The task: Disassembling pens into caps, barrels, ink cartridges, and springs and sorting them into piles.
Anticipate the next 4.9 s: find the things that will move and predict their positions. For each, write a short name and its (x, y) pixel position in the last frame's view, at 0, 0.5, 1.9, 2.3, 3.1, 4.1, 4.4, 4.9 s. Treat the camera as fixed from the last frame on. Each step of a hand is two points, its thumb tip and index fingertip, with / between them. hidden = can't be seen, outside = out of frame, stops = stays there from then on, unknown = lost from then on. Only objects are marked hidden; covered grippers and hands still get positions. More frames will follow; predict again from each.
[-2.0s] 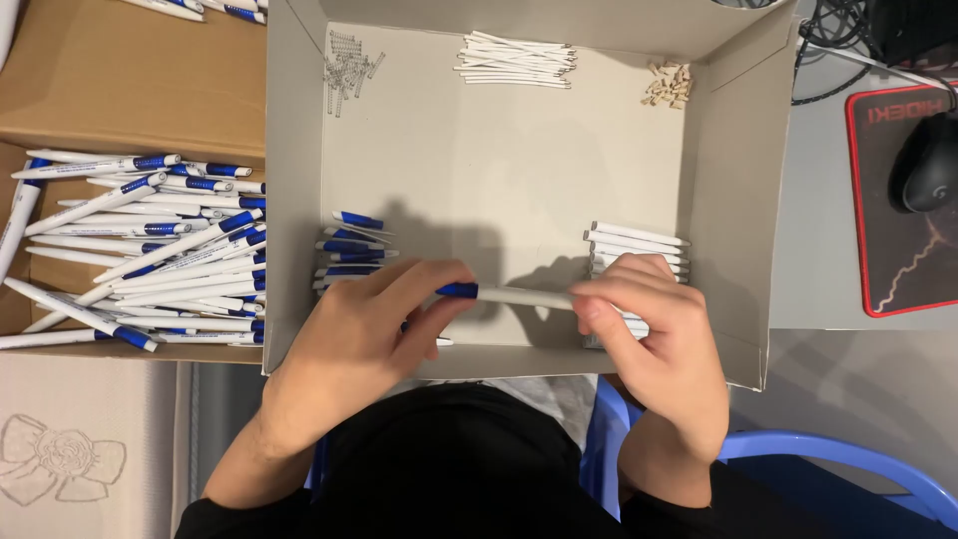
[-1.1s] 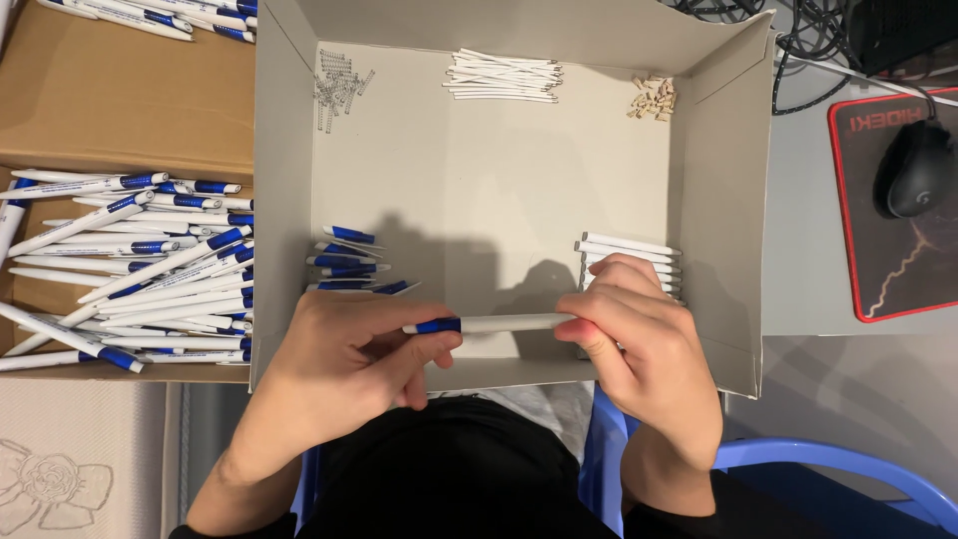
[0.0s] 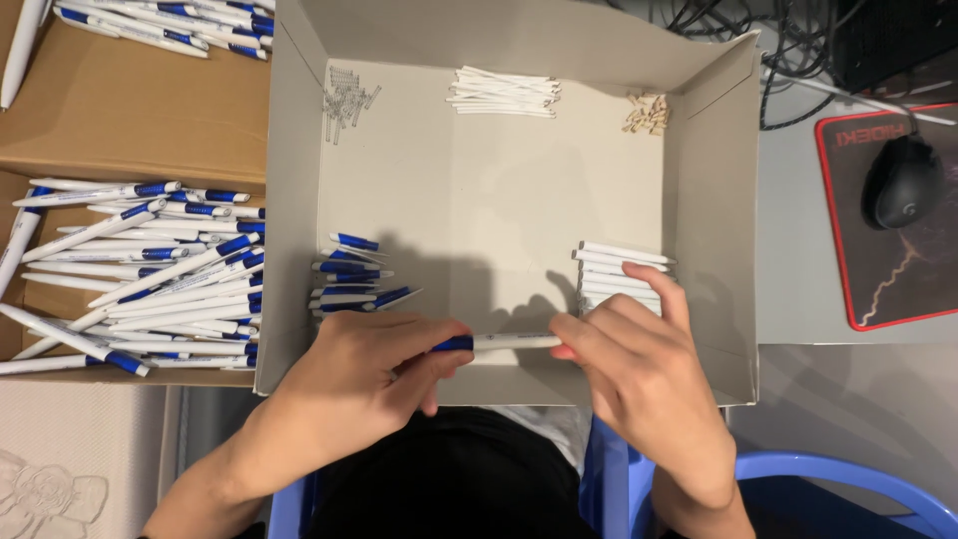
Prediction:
blue pen cap with white clip: (452, 343) (448, 334) (450, 321) stops
white pen barrel: (530, 341) (532, 338) (534, 318) (535, 323) (544, 319) (540, 317) stops
left hand: (460, 348)/(466, 361) (468, 345)/(448, 389) (453, 326)/(470, 317) (453, 330)/(470, 321) (448, 328)/(468, 313) stops
right hand: (596, 325)/(557, 332) (573, 321)/(568, 327) (581, 321)/(582, 322) (585, 319)/(580, 335) (582, 322)/(582, 318) (576, 324)/(581, 321) (581, 315)/(575, 336) (574, 325)/(569, 330)

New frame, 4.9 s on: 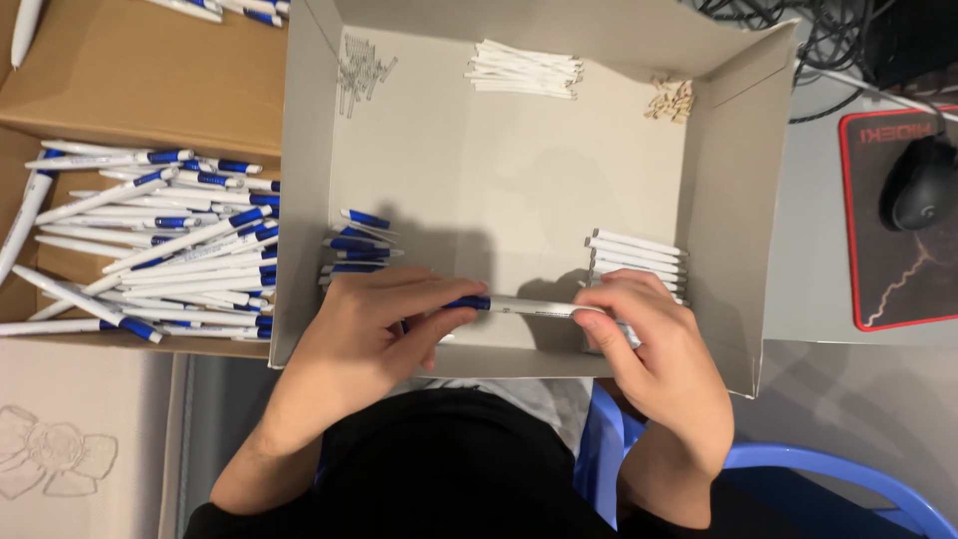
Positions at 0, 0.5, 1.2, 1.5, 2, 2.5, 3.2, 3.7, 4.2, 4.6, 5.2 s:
blue pen cap with white clip: (469, 302) (467, 301) (456, 291) (449, 287) (432, 317) hidden hidden hidden hidden (371, 292) (371, 292)
white pen barrel: (549, 308) (547, 323) (580, 301) (585, 299) (588, 295) (579, 296) (585, 291) (601, 321) (611, 321) (624, 332) (600, 311)
left hand: (470, 314)/(486, 291) (466, 315)/(483, 290) (453, 307)/(466, 280) (445, 299)/(441, 281) (415, 319)/(430, 299) (337, 242)/(321, 288) (343, 304)/(358, 315) (490, 326)/(494, 343) (536, 336)/(543, 341) (580, 161)/(583, 172) (707, 99)/(693, 117)
right hand: (586, 313)/(580, 318) (586, 317)/(563, 312) (613, 301)/(596, 312) (621, 299)/(602, 308) (625, 294)/(606, 307) (624, 298)/(602, 304) (637, 297)/(614, 302) (646, 328)/(631, 322) (666, 325)/(642, 322) (678, 338)/(655, 328) (668, 311)/(638, 315)

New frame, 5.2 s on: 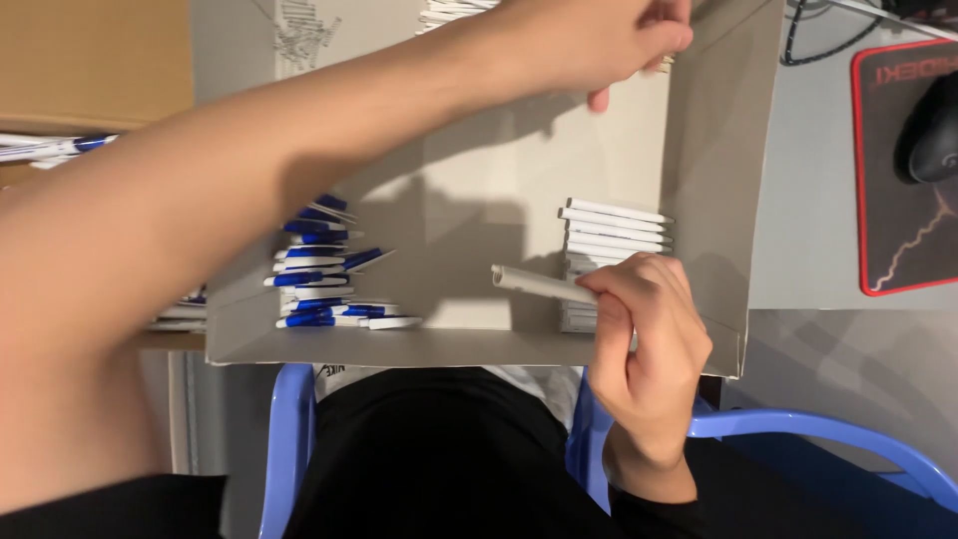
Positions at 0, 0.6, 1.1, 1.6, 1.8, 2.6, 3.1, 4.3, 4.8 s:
white pen barrel: (551, 286) (473, 303) (470, 298) (521, 276) (548, 275) (597, 293) (588, 296) hidden hidden
thin white ink cartridge: hidden hidden (385, 308) (383, 294) (381, 282) (380, 259) (384, 274) (418, 111) hidden
small metal spring: hidden hidden hidden (427, 289) (422, 277) (420, 247) (427, 271) (532, 282) (525, 285)
left hand: (675, 31)/(660, 55) (406, 335)/(411, 308) (346, 322)/(379, 298) (315, 298)/(336, 290) (305, 289)/(320, 285) (308, 267)/(323, 267) (319, 277)/(324, 274) (334, 117)/(319, 147) unknown
right hand: (622, 284)/(591, 289) (523, 296)/(508, 288) (516, 292)/(503, 265) (589, 266)/(551, 256) (619, 267)/(586, 249) (643, 286)/(654, 308) (618, 293)/(634, 295) (544, 291)/(550, 304) (538, 291)/(543, 308)

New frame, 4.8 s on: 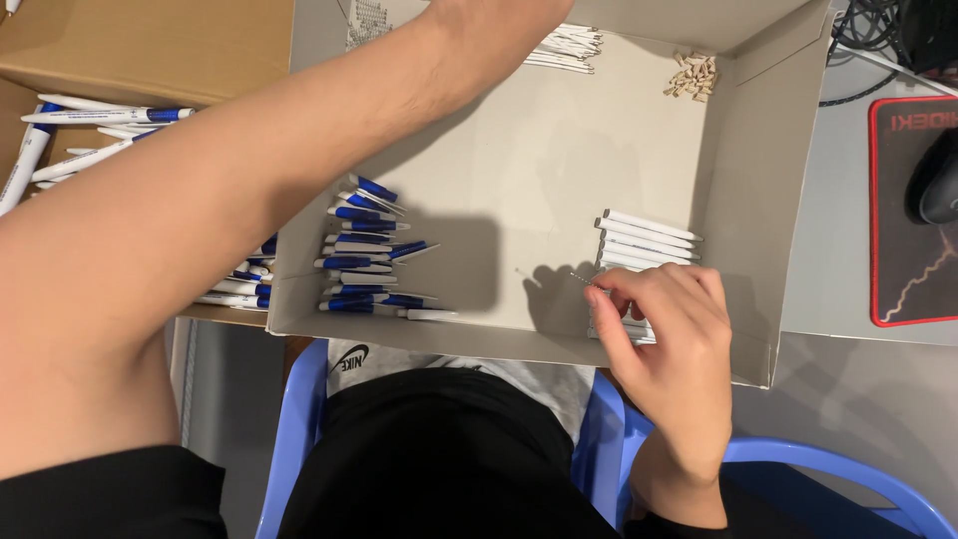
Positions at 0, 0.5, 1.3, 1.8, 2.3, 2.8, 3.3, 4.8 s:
blue pen cap with white clip: (168, 114) (168, 114) (168, 114) hidden hidden hidden (145, 95) (596, 287)
white pen barrel: (85, 117) (85, 117) (85, 117) (85, 117) (86, 113) (86, 109) (87, 105) (515, 281)
right hand: (596, 284)/(598, 301) (594, 284)/(595, 301) (589, 284)/(589, 289) (590, 285)/(588, 297) (597, 281)/(593, 302) (597, 279)/(592, 301) (594, 282)/(590, 301) (585, 294)/(593, 279)

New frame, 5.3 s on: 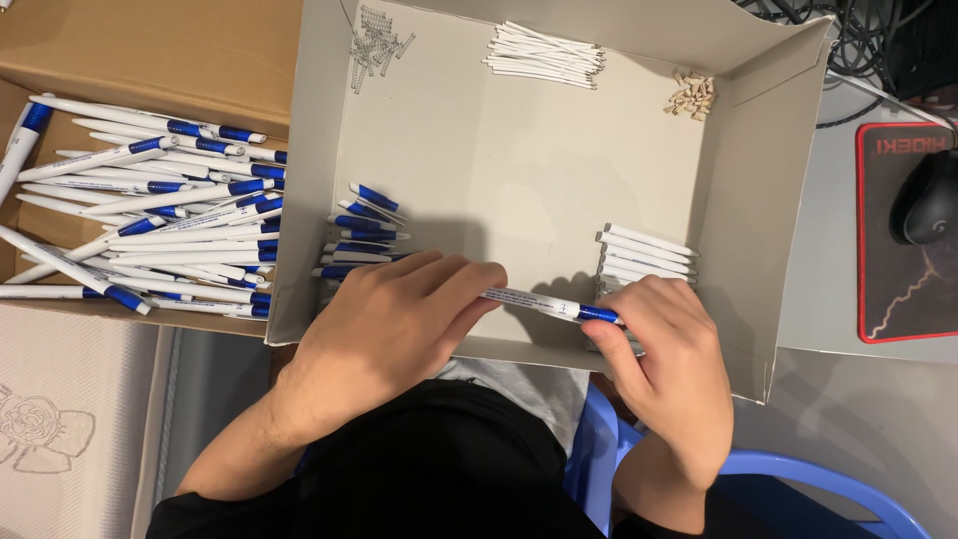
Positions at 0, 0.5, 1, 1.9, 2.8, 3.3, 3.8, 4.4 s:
blue pen cap with white clip: (600, 314) (599, 313) (602, 320) (596, 307) (593, 303) stops
left hand: (488, 300)/(487, 285) (494, 303)/(489, 299) (496, 324)/(479, 322) (492, 309)/(496, 295) (493, 303)/(494, 289) (488, 299)/(489, 287) stops
right hand: (592, 320)/(610, 334) (591, 317)/(596, 321) (593, 323)/(595, 326) (598, 310)/(595, 287) (589, 312)/(594, 299) (591, 311)/(593, 296) (594, 308)/(594, 298) (600, 309)/(591, 282)

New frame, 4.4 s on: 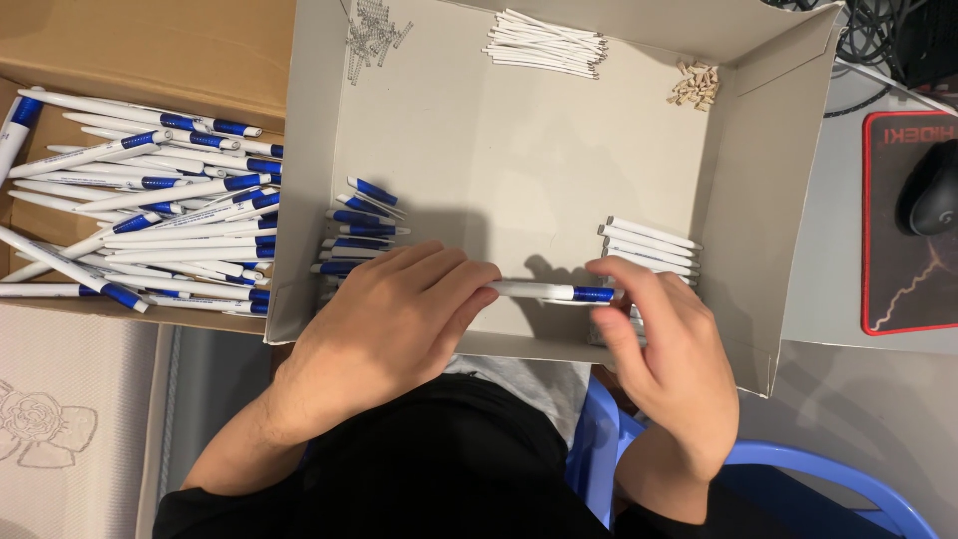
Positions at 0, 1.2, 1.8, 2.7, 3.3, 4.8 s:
blue pen cap with white clip: (593, 293) (593, 297) (596, 298) (592, 299) (607, 292) (646, 311)
white pen barrel: (521, 289) (520, 290) (523, 292) (522, 291) (520, 287) (429, 285)
left hand: (489, 294)/(485, 287) (486, 297)/(482, 292) (490, 299)/(485, 292) (486, 295)/(482, 294) (484, 293)/(484, 284) (402, 292)/(428, 270)
right hand: (603, 305)/(594, 277) (594, 306)/(594, 295) (596, 305)/(588, 279) (592, 306)/(581, 291) (606, 299)/(597, 284) (658, 320)/(642, 276)

